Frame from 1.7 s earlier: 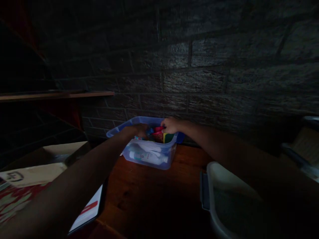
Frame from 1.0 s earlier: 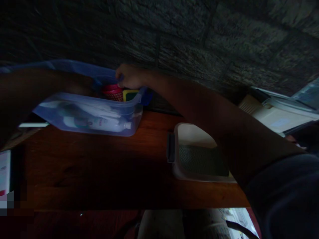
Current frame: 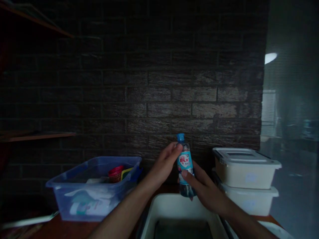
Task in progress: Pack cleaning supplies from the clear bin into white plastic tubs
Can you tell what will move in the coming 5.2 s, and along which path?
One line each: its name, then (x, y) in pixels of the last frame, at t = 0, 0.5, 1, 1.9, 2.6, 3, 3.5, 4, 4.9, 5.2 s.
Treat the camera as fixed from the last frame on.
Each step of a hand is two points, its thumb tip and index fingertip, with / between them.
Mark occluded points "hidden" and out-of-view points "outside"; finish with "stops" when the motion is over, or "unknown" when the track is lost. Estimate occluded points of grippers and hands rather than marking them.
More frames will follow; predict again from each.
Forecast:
small dish soap bottle with blue cap and label: (185, 166) (189, 168) (187, 174) (187, 174) (191, 170) (187, 170) (188, 164) (188, 159) stops
left hand: (183, 147)/(186, 148) (190, 170)/(187, 155) (187, 172)/(189, 159) (185, 173)/(189, 162) (191, 179)/(189, 161) (188, 168)/(190, 159) (187, 169)/(187, 159) (189, 174)/(188, 156) (190, 179)/(189, 159) (190, 180)/(190, 158)
right hand: (183, 173)/(178, 164) (191, 184)/(185, 160) (188, 186)/(182, 165) (190, 184)/(184, 167) (189, 184)/(184, 171) (188, 175)/(181, 166) (190, 179)/(183, 166) (193, 175)/(186, 157) (195, 177)/(187, 157) (195, 177)/(188, 157)

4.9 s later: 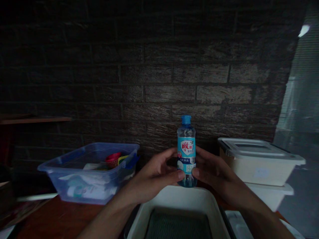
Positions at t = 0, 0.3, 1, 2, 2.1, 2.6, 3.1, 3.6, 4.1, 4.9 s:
small dish soap bottle with blue cap and label: (186, 152) (186, 151) (186, 150) (188, 151) (188, 151) (188, 149) (185, 149) (188, 152) (188, 153) (179, 153)
left hand: (187, 174)/(188, 149) (187, 175)/(189, 148) (185, 169)/(186, 147) (194, 180)/(192, 150) (194, 184)/(192, 151) (189, 175)/(191, 145) (187, 172)/(188, 147) (195, 184)/(186, 146) (196, 185)/(186, 148) (184, 165)/(186, 151)
right hand: (194, 172)/(185, 147) (194, 171)/(186, 147) (193, 171)/(187, 146) (195, 170)/(187, 148) (196, 169)/(187, 148) (195, 175)/(188, 146) (194, 172)/(188, 145) (192, 172)/(182, 151) (193, 175)/(182, 153) (185, 186)/(182, 149)

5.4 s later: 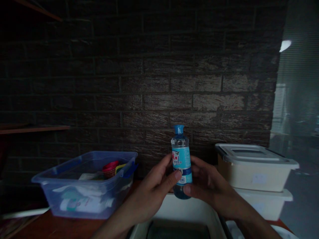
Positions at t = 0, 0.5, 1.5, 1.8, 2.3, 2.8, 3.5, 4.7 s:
small dish soap bottle with blue cap and label: (181, 162) (181, 162) (181, 159) (183, 158) (182, 158) (176, 164) stops
left hand: (179, 172)/(180, 153) (183, 177)/(182, 152) (189, 195)/(187, 153) (188, 190)/(186, 152) (180, 172)/(183, 151) (177, 164)/(180, 152) (174, 160)/(179, 153) (176, 163)/(180, 153)
right hand: (186, 193)/(179, 160) (185, 193)/(177, 160) (187, 189)/(179, 161) (187, 189)/(180, 160) (186, 187)/(181, 157) (181, 197)/(177, 161) (181, 199)/(172, 186) (178, 196)/(170, 186)

